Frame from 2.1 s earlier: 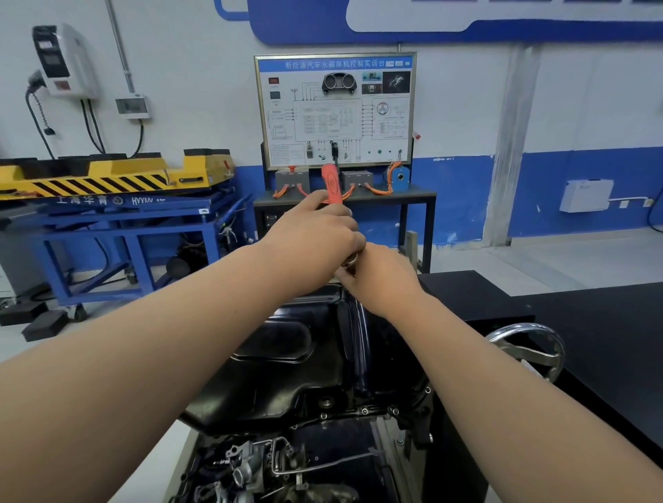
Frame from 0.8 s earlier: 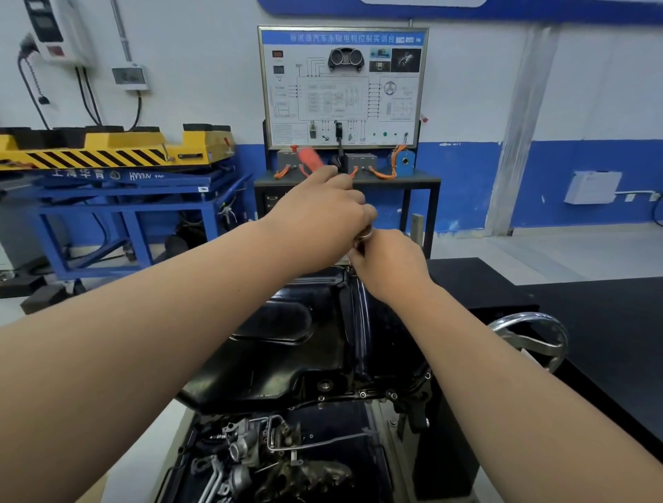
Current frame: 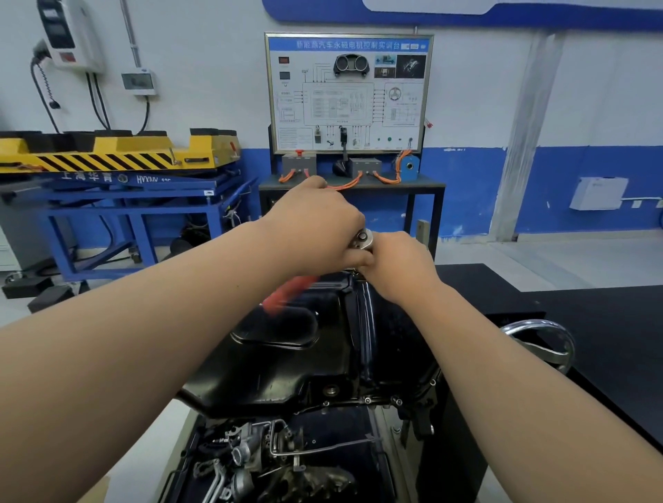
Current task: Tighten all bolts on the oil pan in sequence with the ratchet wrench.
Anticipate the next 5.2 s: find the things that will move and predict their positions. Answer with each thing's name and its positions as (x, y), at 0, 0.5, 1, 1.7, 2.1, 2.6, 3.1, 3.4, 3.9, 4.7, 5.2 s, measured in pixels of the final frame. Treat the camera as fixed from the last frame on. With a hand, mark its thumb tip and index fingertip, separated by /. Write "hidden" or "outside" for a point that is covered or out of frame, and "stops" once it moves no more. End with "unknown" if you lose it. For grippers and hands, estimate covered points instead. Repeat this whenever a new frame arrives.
red-handled ratchet wrench: (300, 284) (372, 240) (324, 164) (365, 242) (355, 169) (349, 167) (280, 221) (372, 249) (374, 243) (371, 243) (320, 301)
left hand: (373, 255)/(338, 239) (371, 244)/(350, 238) (358, 231)/(374, 225) (361, 244)/(337, 240) (354, 231)/(374, 230) (344, 227)/(369, 223) (357, 245)/(365, 241) (375, 257)/(349, 243) (371, 246)/(351, 237) (370, 241)/(353, 237) (380, 253)/(339, 249)
right hand: (359, 252)/(371, 260) (358, 251)/(379, 260) (352, 254)/(363, 255) (349, 250)/(371, 262) (348, 252)/(370, 263) (354, 257)/(354, 257) (354, 255)/(374, 265) (365, 254)/(376, 265) (363, 251)/(375, 264) (367, 252)/(372, 262) (372, 254)/(376, 265)

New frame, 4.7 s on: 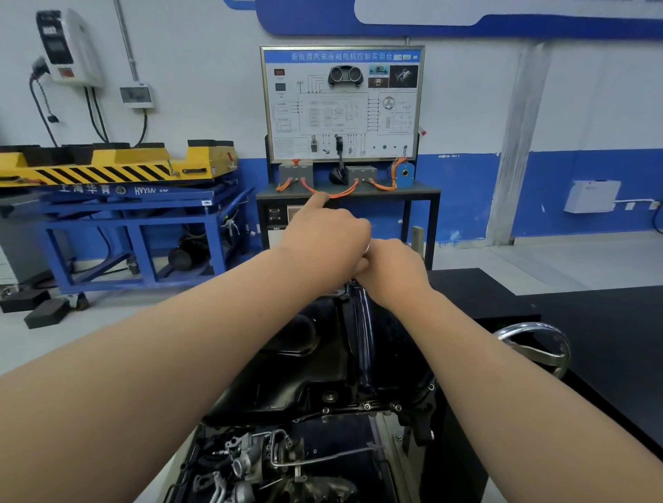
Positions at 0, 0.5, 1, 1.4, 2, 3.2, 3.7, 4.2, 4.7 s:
red-handled ratchet wrench: (367, 250) (318, 308) (280, 219) (329, 185) (339, 185) (335, 182) (292, 205) (289, 207) (278, 226)
left hand: (365, 249)/(348, 244) (375, 260)/(335, 257) (365, 251)/(353, 245) (346, 242)/(368, 235) (347, 247)/(367, 237) (350, 245)/(368, 237) (346, 247)/(358, 244) (344, 248)/(359, 243) (352, 253)/(361, 249)
right hand: (363, 258)/(368, 269) (368, 261)/(372, 272) (362, 258)/(374, 271) (347, 263)/(365, 274) (348, 264)/(364, 272) (347, 260)/(366, 271) (350, 261)/(365, 273) (349, 259)/(366, 269) (357, 260)/(369, 271)

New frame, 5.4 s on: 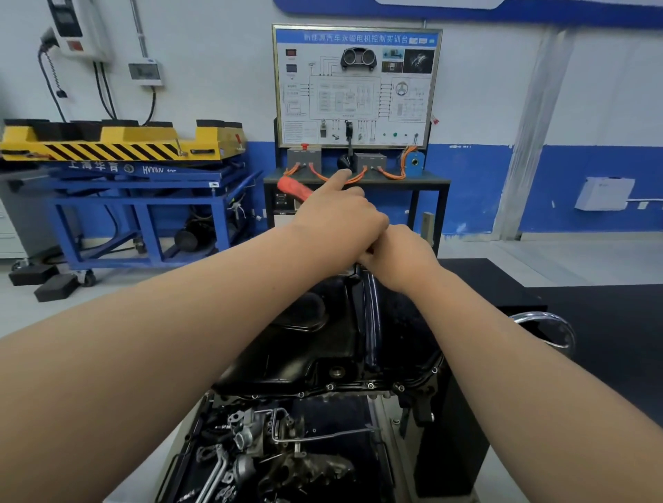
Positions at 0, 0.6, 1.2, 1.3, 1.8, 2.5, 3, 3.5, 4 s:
red-handled ratchet wrench: (297, 190) (276, 214) (281, 204) (315, 273) (312, 286) (380, 272) (401, 187) (426, 183) (441, 255)
left hand: (360, 229)/(371, 231) (357, 220)/(361, 227) (381, 213)/(380, 209) (387, 222)/(367, 213) (385, 211)/(373, 215) (388, 206)/(372, 217) (380, 251)/(375, 231) (417, 234)/(411, 243) (409, 238)/(405, 244)
right hand: (361, 245)/(376, 258) (361, 235)/(374, 252) (366, 233)/(380, 244) (370, 234)/(380, 247) (371, 238)/(382, 250) (375, 225)/(373, 217) (401, 194)/(397, 178) (426, 183)/(422, 175) (416, 196)/(433, 210)

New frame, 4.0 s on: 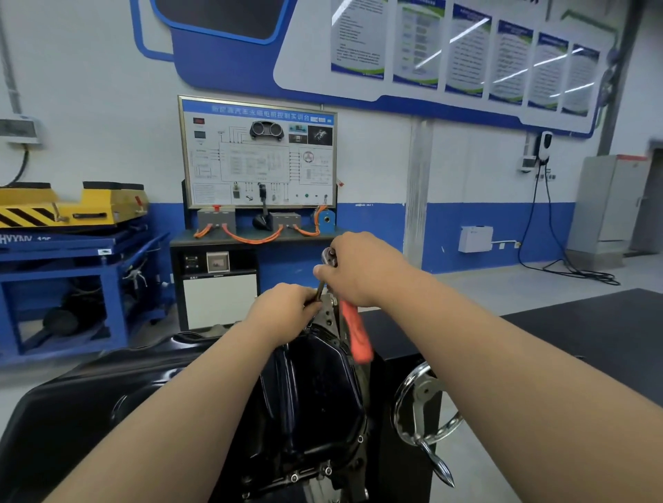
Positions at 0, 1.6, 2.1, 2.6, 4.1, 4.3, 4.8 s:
red-handled ratchet wrench: (350, 316) (341, 319) (371, 321) (332, 299) (393, 249) (377, 238) (344, 302)
left hand: (320, 301)/(317, 307) (315, 296)/(313, 304) (330, 297)/(324, 310) (335, 298)/(333, 315) (312, 303)/(320, 313) (314, 303)/(322, 318) (310, 295)/(314, 310)
right hand: (319, 263)/(336, 275) (309, 267)/(343, 287) (315, 275)/(324, 284) (322, 281)/(339, 297) (303, 283)/(327, 283) (292, 281)/(315, 285) (311, 269)/(319, 283)

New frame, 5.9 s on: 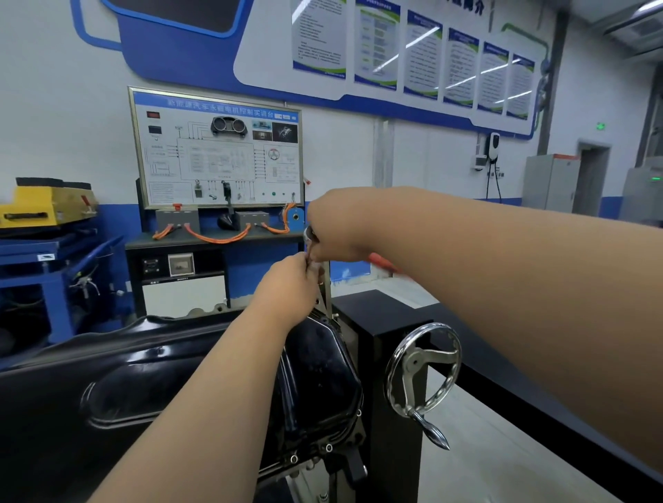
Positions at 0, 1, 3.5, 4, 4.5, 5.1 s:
red-handled ratchet wrench: (380, 261) (322, 247) (361, 198) (363, 303) (359, 194) hidden
left hand: (314, 258)/(319, 273) (322, 263)/(318, 266) (310, 269)/(317, 263) (302, 274)/(310, 286) (311, 279)/(314, 281) (308, 283)/(319, 295)
right hand: (318, 240)/(334, 243) (336, 228)/(347, 228) (285, 252)/(308, 250) (312, 247)/(317, 257) (298, 263)/(316, 255) (317, 245)/(322, 256)

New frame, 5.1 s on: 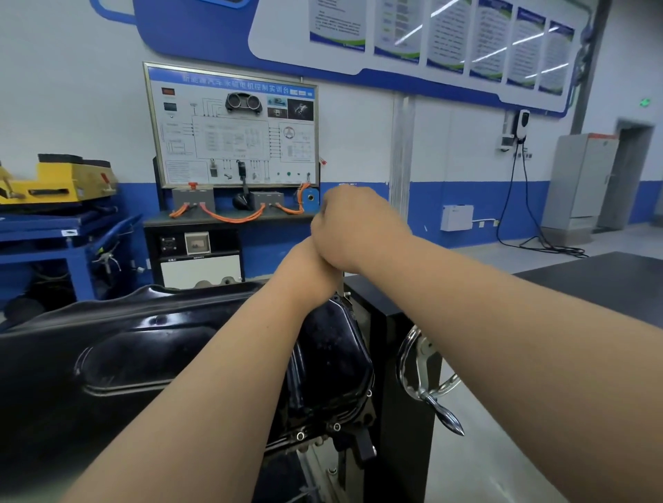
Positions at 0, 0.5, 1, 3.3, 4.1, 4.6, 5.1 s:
red-handled ratchet wrench: hidden hidden (432, 221) hidden (321, 225) (320, 226) (372, 274)
left hand: (318, 257)/(329, 269) (315, 245)/(323, 252) (345, 242)/(354, 221) unknown
right hand: (327, 214)/(333, 226) (315, 200)/(318, 191) (310, 234)/(323, 224) unknown

